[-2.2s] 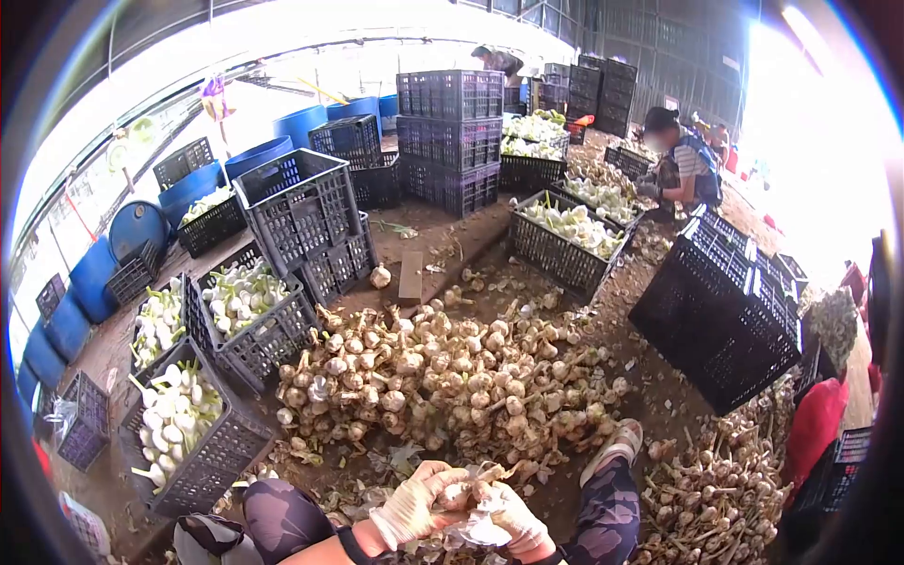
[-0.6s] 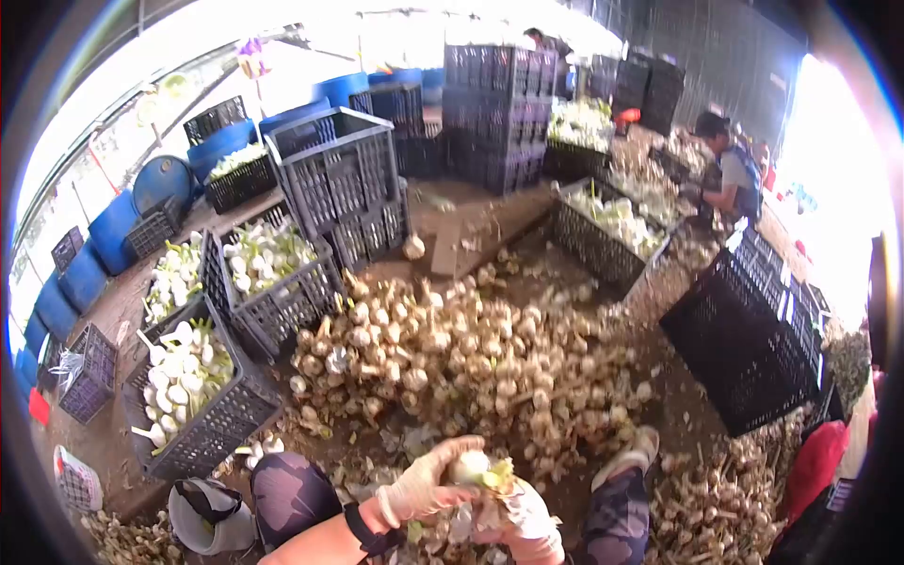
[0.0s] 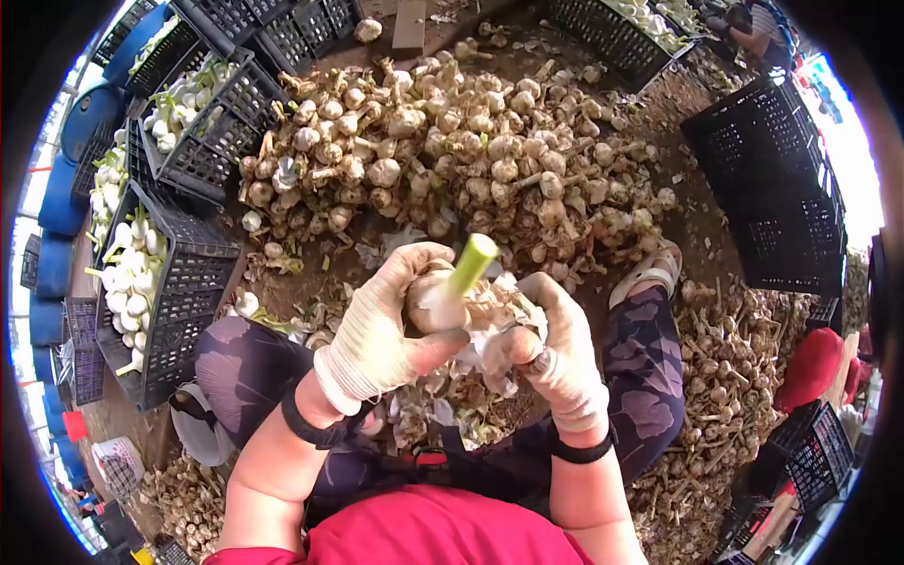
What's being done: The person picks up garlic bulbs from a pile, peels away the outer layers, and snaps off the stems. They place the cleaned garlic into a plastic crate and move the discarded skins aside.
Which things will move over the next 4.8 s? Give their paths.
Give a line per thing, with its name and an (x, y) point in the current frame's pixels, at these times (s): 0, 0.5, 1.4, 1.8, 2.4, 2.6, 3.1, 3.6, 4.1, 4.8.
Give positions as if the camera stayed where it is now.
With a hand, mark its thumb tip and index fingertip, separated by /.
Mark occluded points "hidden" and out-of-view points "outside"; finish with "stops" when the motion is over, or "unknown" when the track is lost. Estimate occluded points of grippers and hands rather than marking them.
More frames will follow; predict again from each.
garlic bulb: (435, 301) (455, 359) (456, 325) (453, 319) (479, 337) (416, 320) (385, 268) (456, 287) (441, 300) (423, 298)
left hand: (468, 344)/(455, 258) (463, 408)/(484, 318) (471, 352)/(479, 292) (435, 262)/(481, 272) (486, 338)/(504, 295) (425, 293)/(446, 218) (319, 223)/(394, 212) (477, 316)/(426, 229) (389, 255)/(466, 254) (375, 254)/(434, 257)
right hand: (503, 337)/(495, 297) (517, 368)/(473, 354) (507, 322)/(484, 306) (520, 320)/(490, 302) (532, 319)/(515, 303) (540, 322)/(525, 299) (475, 352)/(476, 304) (445, 351)/(487, 319) (530, 323)/(511, 319) (481, 267)/(485, 267)

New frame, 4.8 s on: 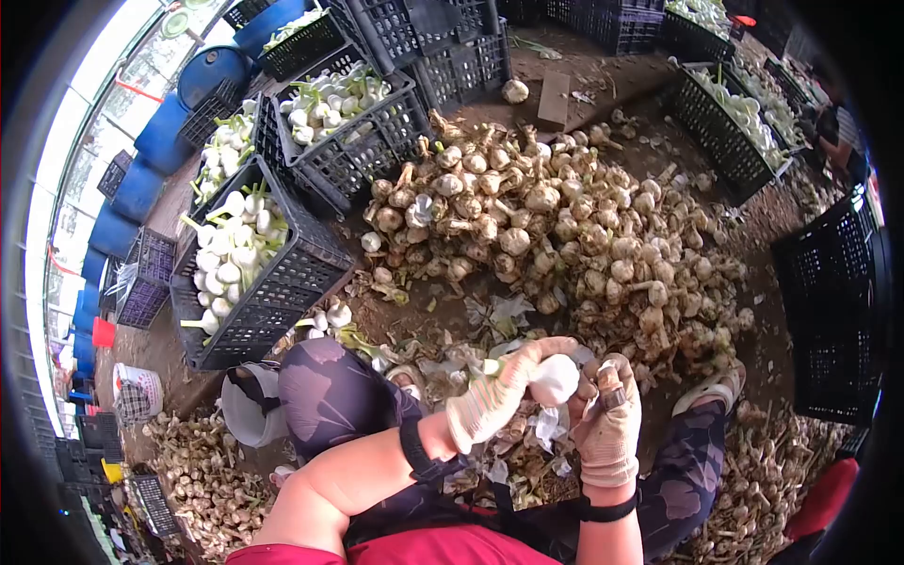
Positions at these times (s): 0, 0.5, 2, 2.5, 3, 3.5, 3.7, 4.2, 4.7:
garlic bulb: (552, 379) (279, 93) hidden hidden hidden hidden hidden hidden hidden
garlic bulb: hidden hidden (576, 395) (583, 383) (561, 419) (562, 405) (561, 419) (573, 382) (555, 371)
left hand: (529, 331)/(566, 344) (405, 140)/(406, 133) (582, 447)/(574, 363) (569, 367)/(581, 343) (567, 366)/(594, 343) (599, 426)/(592, 357) (586, 413)/(598, 368) (556, 357)/(569, 339) (511, 385)/(529, 360)
right hand: (606, 365)/(607, 364) (585, 381)/(578, 374) (610, 414)/(593, 398) (609, 401)/(605, 383) (625, 384)/(624, 367) (544, 443)/(569, 430) (571, 434)/(574, 443) (622, 399)/(614, 376) (582, 403)/(583, 388)

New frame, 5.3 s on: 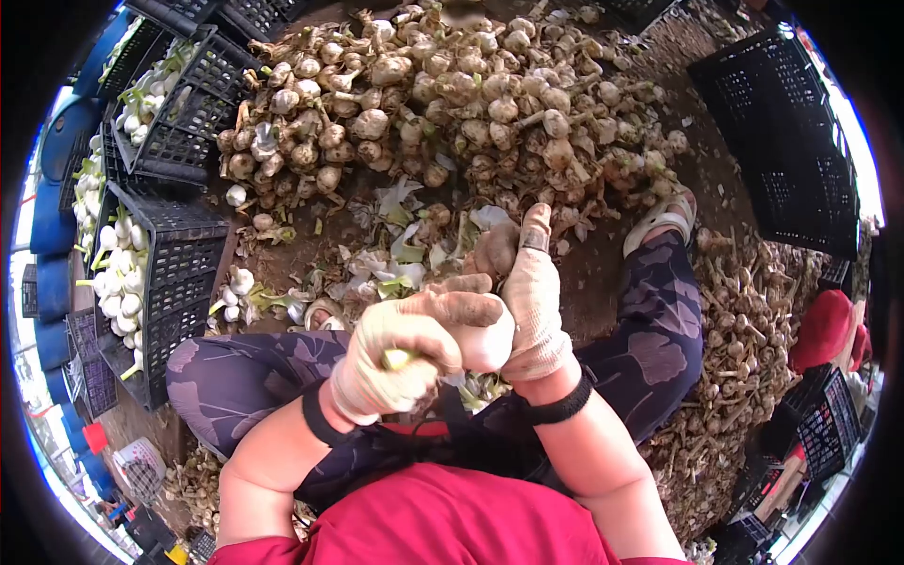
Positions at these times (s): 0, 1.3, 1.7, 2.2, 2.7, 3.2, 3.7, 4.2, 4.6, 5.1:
garlic bulb: hidden hidden (459, 238) (463, 285) (422, 262) (439, 236) (406, 244) (410, 282) (269, 211) hidden
left hand: (431, 368)/(447, 369) (380, 144)/(376, 110) (489, 286)/(469, 189) (454, 324)/(482, 236) (450, 279)/(457, 208) (463, 268)/(447, 191) (377, 265)/(415, 189) (391, 225)/(444, 189) (226, 208)/(266, 177) (333, 126)/(317, 116)
right hand: (537, 203)/(512, 267) (506, 258)/(487, 237) (522, 228)/(488, 256) (517, 278)/(470, 270) (491, 262)/(466, 241) (500, 257)/(471, 238) (498, 264)/(498, 217) (499, 234)/(488, 227) (483, 258)/(470, 236) (437, 326)/(445, 303)

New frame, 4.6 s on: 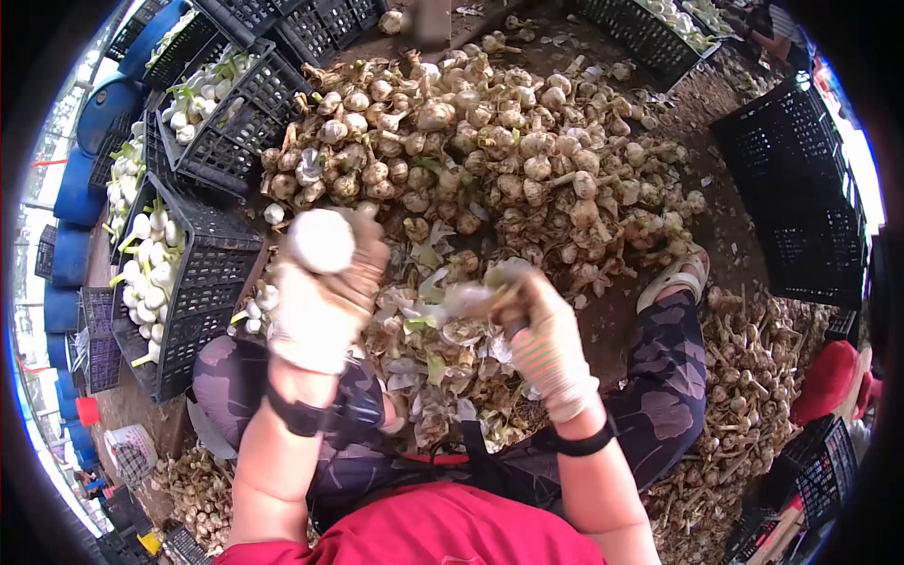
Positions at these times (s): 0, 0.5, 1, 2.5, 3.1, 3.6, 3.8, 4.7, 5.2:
garlic bulb: hidden hidden hidden (506, 313) (523, 322) (342, 184) hidden hidden hidden
garlic bulb: hidden hidden hidden hidden hidden hidden hidden (491, 336) (489, 315)
left hand: (280, 230)/(321, 208) (377, 163)/(363, 151) (389, 191)/(379, 161) (523, 343)/(518, 266) (522, 310)/(515, 299) (292, 164)/(307, 167) (221, 131)/(233, 130) (507, 371)/(515, 291) (480, 343)/(512, 275)
right hand: (512, 309)/(503, 288) (465, 366)/(473, 346) (511, 329)/(510, 300) (540, 300)/(522, 280) (540, 299)/(527, 293) (518, 329)/(506, 308) (481, 377)/(463, 346) (504, 328)/(497, 328) (524, 316)/(489, 322)

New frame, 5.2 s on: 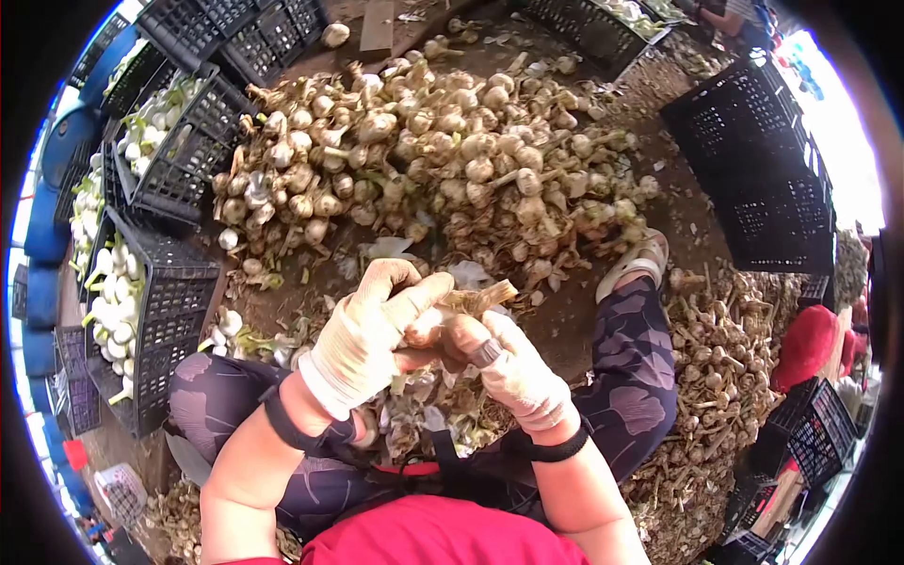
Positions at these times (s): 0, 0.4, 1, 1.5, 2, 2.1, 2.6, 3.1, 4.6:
garlic bulb: (428, 325) (432, 341) (429, 324) (426, 331) (434, 337) (434, 337) (438, 320) (449, 294) (429, 343)
left hand: (425, 352)/(446, 283) (444, 376)/(454, 295) (451, 366)/(443, 277) (463, 387)/(454, 289) (469, 387)/(458, 281) (470, 390)/(456, 282) (471, 359)/(446, 259) (458, 303)/(436, 248) (425, 308)/(431, 289)
right hand: (459, 324)/(428, 332) (464, 324)/(431, 319) (480, 323)/(446, 290) (481, 333)/(436, 318) (476, 335)/(435, 311) (475, 335)/(434, 312) (472, 305)/(458, 278) (488, 304)/(469, 285) (453, 339)/(434, 311)

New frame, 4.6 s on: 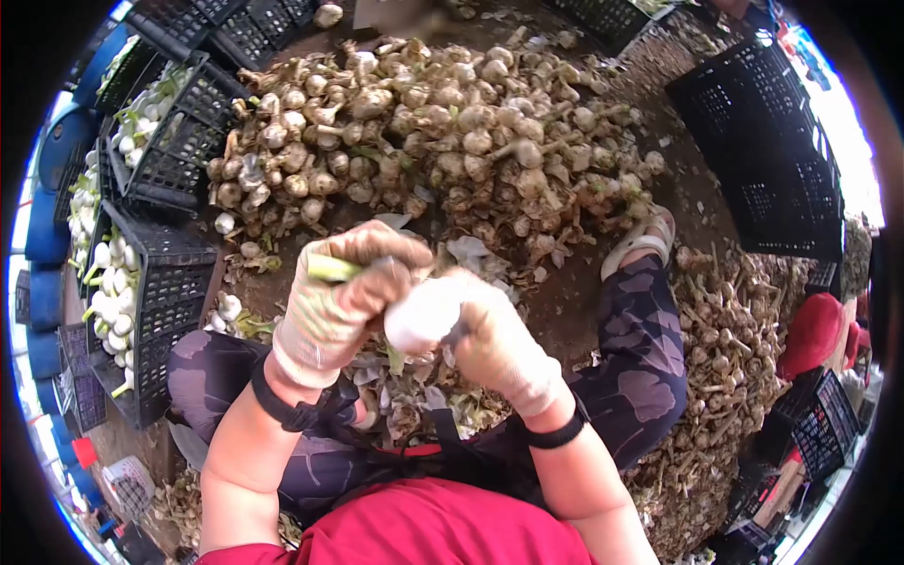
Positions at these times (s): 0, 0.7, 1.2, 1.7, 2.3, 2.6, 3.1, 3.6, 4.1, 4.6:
garlic bulb: (420, 319) (394, 285) hidden hidden hidden hidden hidden hidden hidden hidden
garlic bulb: (314, 209) (314, 209) (314, 209) (334, 210) (408, 234) (434, 355) (423, 317) (414, 289) (432, 310) (351, 224)
left hand: (410, 280)/(420, 261) (377, 275)/(383, 262) (223, 151)/(231, 155) (319, 217)/(308, 204) (406, 247)/(406, 218) (439, 373)/(477, 270) (414, 344)/(438, 279) (427, 318)/(419, 232) (436, 286)/(436, 251) (291, 197)/(317, 201)
right hand: (448, 315)/(426, 285) (407, 290)/(421, 264) (461, 273)/(455, 270) (407, 304)/(403, 297) (459, 268)/(453, 277) (431, 298)/(419, 295) (471, 289)/(444, 313) (461, 276)/(446, 266) (463, 285)/(448, 280) (478, 317)/(462, 282)

